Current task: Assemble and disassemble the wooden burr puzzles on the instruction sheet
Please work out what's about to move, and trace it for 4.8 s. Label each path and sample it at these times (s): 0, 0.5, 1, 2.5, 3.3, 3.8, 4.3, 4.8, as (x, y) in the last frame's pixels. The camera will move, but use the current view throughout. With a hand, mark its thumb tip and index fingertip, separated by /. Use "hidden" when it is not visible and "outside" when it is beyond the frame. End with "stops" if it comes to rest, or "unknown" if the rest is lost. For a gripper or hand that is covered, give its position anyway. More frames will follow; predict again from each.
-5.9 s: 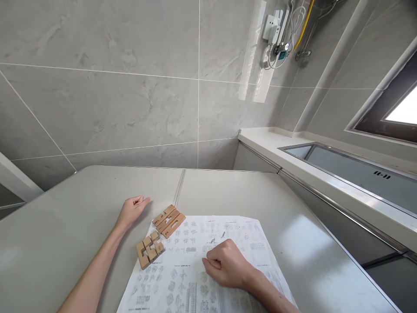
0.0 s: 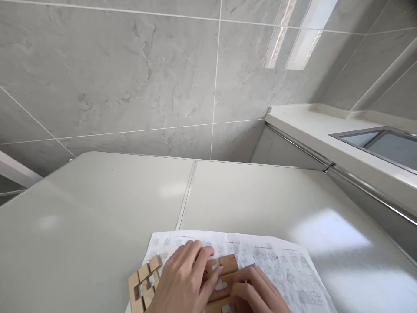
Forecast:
flat wooden slat with cross-shaped slot: (223, 285) (222, 284) (221, 294) (227, 259) (231, 279) (228, 276) (229, 274) (229, 273)
flat wooden slat with oval slot: hidden hidden (231, 309) (257, 257) (258, 290) (256, 292) (255, 288) (254, 283)
left hand: (213, 264)/(213, 264) (213, 265)/(205, 275) (216, 271)/(214, 286) (220, 257)/(225, 278) (228, 267)/(224, 292) (226, 265)/(222, 287) (226, 265)/(221, 285) (228, 262)/(222, 283)

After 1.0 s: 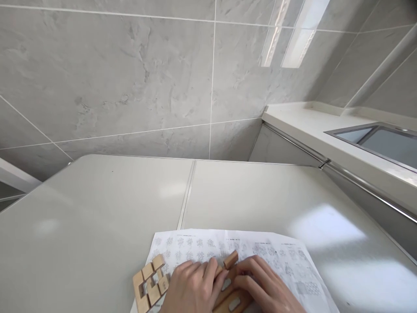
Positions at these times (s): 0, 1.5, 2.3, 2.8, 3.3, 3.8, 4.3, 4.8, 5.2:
flat wooden slat with cross-shaped slot: (223, 290) (228, 256) (232, 275) (230, 272) stops
flat wooden slat with oval slot: (233, 303) (257, 252) (259, 283) (257, 286) (255, 282) (254, 277) stops
left hand: (218, 268)/(216, 282) (222, 254)/(226, 274) (229, 263)/(226, 288) (227, 261)/(224, 283) stops
right hand: (231, 311)/(233, 293) (260, 271)/(259, 234) outside/(255, 250) outside/(253, 251) outside/(254, 248) outside/(253, 254) outside/(250, 254) (253, 310)/(246, 240) outside/(245, 241)

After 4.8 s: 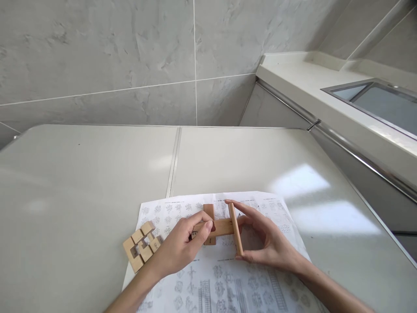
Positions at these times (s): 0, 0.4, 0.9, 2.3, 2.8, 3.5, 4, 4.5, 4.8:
flat wooden slat with cross-shaped slot: (216, 228) (216, 230) (222, 234) (224, 236) (210, 208) (213, 213) (212, 210) (215, 214) (217, 218)
flat wooden slat with oval slot: (236, 230) (234, 231) (231, 237) (228, 239) (210, 211) (214, 215) (213, 212) (217, 216) (221, 219)
flat wooden slat with side notch: (209, 223) (209, 223) (209, 223) (209, 223) (209, 223) (226, 242) (242, 216) (248, 201) (248, 200)
left hand: (214, 222)/(208, 238) (215, 223)/(210, 239) (220, 228)/(215, 244) (225, 230)/(221, 247) (200, 208)/(205, 225) (208, 212)/(211, 222) (206, 211)/(211, 220) (209, 214)/(214, 223) (214, 219)/(217, 226)
right hand: (234, 256)/(230, 203) (234, 261)/(229, 204) (230, 267)/(227, 210) (231, 260)/(226, 212) (229, 257)/(213, 233) (225, 257)/(216, 224) (238, 234)/(241, 196) (248, 216)/(244, 202) (256, 203)/(248, 198)

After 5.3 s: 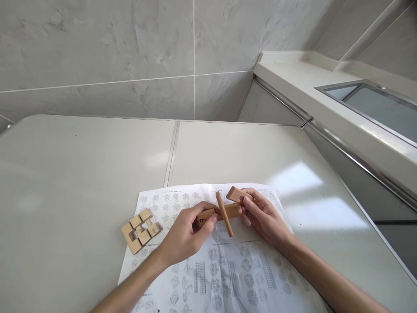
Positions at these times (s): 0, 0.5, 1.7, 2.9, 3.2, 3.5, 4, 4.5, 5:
flat wooden slat with cross-shaped slot: (219, 213) (218, 222) (221, 224) (221, 226) (222, 228) (224, 236) stops
flat wooden slat with oval slot: (225, 215) (231, 230) (228, 237) (230, 231) (231, 233) (230, 238) stops
flat wooden slat with side notch: (239, 196) (246, 206) (233, 241) (226, 237) (225, 240) (219, 242) stops
left hand: (217, 215)/(221, 219) (223, 224)/(222, 232) (219, 221)/(222, 235) (229, 242)/(223, 203) (230, 248)/(227, 207) (223, 259)/(230, 208) (232, 255)/(229, 211) (236, 256)/(231, 220) (234, 256)/(229, 212)
right hand: (244, 197)/(237, 199) (249, 196)/(244, 202) (238, 219)/(229, 223) (232, 216)/(226, 222) (231, 219)/(227, 225) (228, 225)/(225, 230) stops

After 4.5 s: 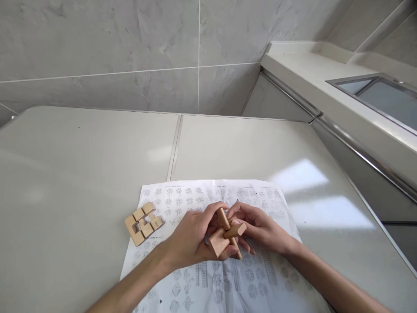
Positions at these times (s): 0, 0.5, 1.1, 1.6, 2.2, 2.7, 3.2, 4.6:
flat wooden slat with cross-shaped slot: (229, 233) (228, 231) (228, 225) (228, 226) (230, 226) (230, 224) (235, 207) (262, 190)
flat wooden slat with oval slot: (235, 230) (234, 232) (235, 225) (234, 224) (234, 223) (234, 221) (233, 208) (259, 191)
flat wooden slat with side notch: (222, 238) (222, 239) (222, 231) (222, 230) (222, 229) (222, 226) (233, 206) (261, 189)
left hand: (238, 251)/(234, 215) (237, 251)/(232, 207) (237, 244)/(230, 200) (237, 243)/(229, 205) (236, 242)/(229, 203) (234, 240)/(227, 200) (231, 228)/(225, 192) (226, 223)/(230, 194)
right hand: (231, 220)/(228, 224) (232, 218)/(228, 222) (233, 215)/(227, 219) (234, 216)/(228, 219) (235, 215)/(229, 217) (235, 214)/(231, 216) (246, 198)/(244, 201) (274, 189)/(276, 189)

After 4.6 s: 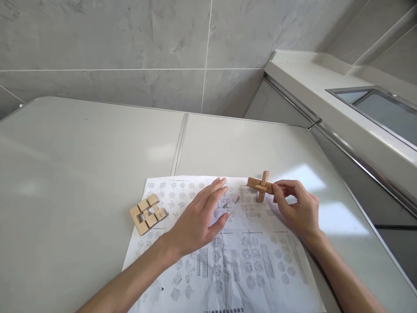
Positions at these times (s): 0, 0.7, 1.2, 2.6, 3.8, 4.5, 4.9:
notched wooden block: (138, 220) (138, 220) (138, 220) (140, 220) (240, 226) (245, 213) (239, 213)
pair of notched wooden blocks: (152, 211) (152, 211) (152, 211) (154, 211) (256, 227) (256, 213) (256, 213)
left hand: (228, 216)/(233, 188) (229, 215)/(234, 186) (207, 219)/(225, 199) (158, 221)/(166, 200) (258, 236)/(272, 216) (251, 236)/(252, 193) (252, 236)/(250, 212)
right hand: (274, 186)/(276, 187) (249, 233)/(256, 245) (238, 232)/(249, 242) (239, 231)/(245, 239) (266, 227)/(235, 209) (254, 207)/(237, 208) (255, 201)/(240, 207)

